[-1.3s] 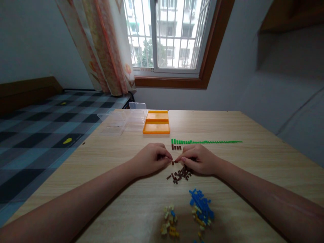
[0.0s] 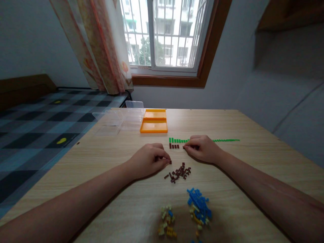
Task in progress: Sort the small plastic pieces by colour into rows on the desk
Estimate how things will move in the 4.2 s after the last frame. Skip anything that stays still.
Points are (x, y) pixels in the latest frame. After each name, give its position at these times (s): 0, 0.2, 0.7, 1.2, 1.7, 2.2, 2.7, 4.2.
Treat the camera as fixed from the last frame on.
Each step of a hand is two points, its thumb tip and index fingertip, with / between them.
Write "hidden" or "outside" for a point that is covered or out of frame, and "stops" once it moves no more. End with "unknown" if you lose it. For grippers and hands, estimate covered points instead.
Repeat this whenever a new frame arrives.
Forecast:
small brown plastic brick: (171, 162) (171, 162) (171, 162) (171, 162) (171, 162) (170, 162) (182, 155) (182, 148)
right hand: (186, 148)/(185, 151) (186, 148)/(185, 151) (185, 148)/(182, 151) (184, 148)/(181, 151) (181, 155)/(178, 157) (177, 164)/(172, 166) (187, 157)/(185, 161) (186, 149)/(181, 150)

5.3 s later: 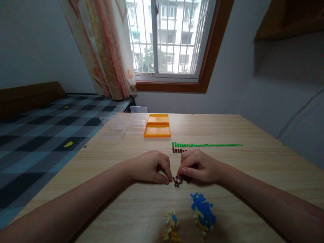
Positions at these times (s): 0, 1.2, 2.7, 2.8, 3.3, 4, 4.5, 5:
left hand: (168, 185)/(173, 183) (169, 177)/(172, 177) (170, 167)/(174, 170) (170, 167)/(174, 169) (171, 162)/(174, 165) (171, 174)/(184, 176) (171, 176)/(185, 178) (173, 176)/(187, 178)
right hand: (181, 173)/(180, 179) (186, 162)/(181, 165) (182, 159)/(182, 161) (181, 159)/(181, 160) (188, 158)/(185, 162) (192, 173)/(188, 178) (192, 175)/(187, 181) (192, 171)/(187, 177)

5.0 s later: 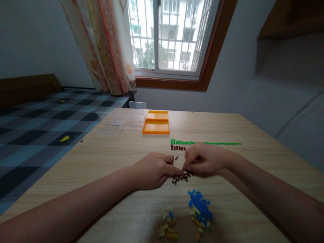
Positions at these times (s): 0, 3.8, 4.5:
left hand: (170, 173)/(184, 175) (160, 143)/(164, 147) (160, 143)/(164, 147)
right hand: (190, 169)/(184, 175) (270, 125)/(251, 120) (185, 157)/(174, 157)

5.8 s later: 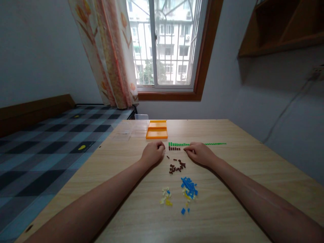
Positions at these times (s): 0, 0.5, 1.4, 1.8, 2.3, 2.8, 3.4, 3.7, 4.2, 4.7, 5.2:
left hand: (161, 147)/(164, 150) (162, 148)/(165, 152) (162, 150)/(165, 153) (162, 153)/(165, 155) (162, 152)/(165, 155) (163, 152)/(166, 154) (163, 152)/(166, 155) (163, 153)/(166, 155) (164, 154)/(167, 157) (162, 155)/(167, 157) (160, 150)/(164, 151)
right hand: (188, 151)/(183, 152) (185, 151)/(181, 151) (186, 150)/(183, 152) (186, 151)/(182, 151) (185, 151)/(181, 151) (184, 150)/(180, 150) (184, 150)/(180, 149) (184, 151)/(180, 151) (185, 150)/(181, 148) (184, 154)/(175, 152) (174, 159)/(167, 158)

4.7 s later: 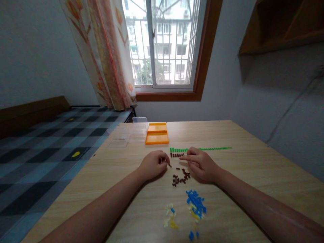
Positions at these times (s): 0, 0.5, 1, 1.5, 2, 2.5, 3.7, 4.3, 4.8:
thin brown plastic piece: (170, 166) (169, 165) (189, 158) (186, 155) stops
thin brown plastic piece: (178, 169) (178, 169) (178, 169) (178, 169) (178, 169) (178, 169) (178, 169) (178, 169) (189, 159)
left hand: (163, 163)/(169, 165) (162, 157)/(166, 158) (161, 158)/(166, 159) (162, 159)/(166, 160) (163, 159)/(167, 161) stops
right hand: (189, 162)/(179, 159) (178, 168)/(170, 167) (195, 156)/(188, 160) (194, 153)/(184, 154) (192, 154)/(184, 155) (194, 152)/(185, 152) (193, 153)/(184, 153) (188, 164)/(177, 168) (193, 156)/(189, 160)

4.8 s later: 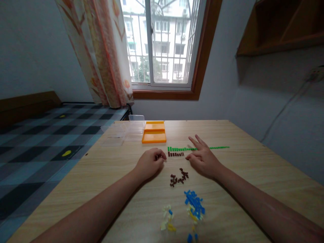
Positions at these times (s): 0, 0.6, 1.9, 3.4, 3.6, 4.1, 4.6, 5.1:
left hand: (159, 160)/(165, 161) (159, 159)/(164, 161) (159, 160)/(165, 162) (171, 175)/(174, 174) (171, 176)/(173, 176) (171, 176)/(173, 176) (170, 175)/(173, 175) (167, 168)/(170, 168)
right hand: (191, 156)/(187, 160) (192, 156)/(189, 156) (188, 155)/(184, 156) (188, 166)/(180, 169) (187, 170)/(181, 173) (184, 167)/(182, 170) (185, 168)/(183, 172) (185, 165)/(181, 167)

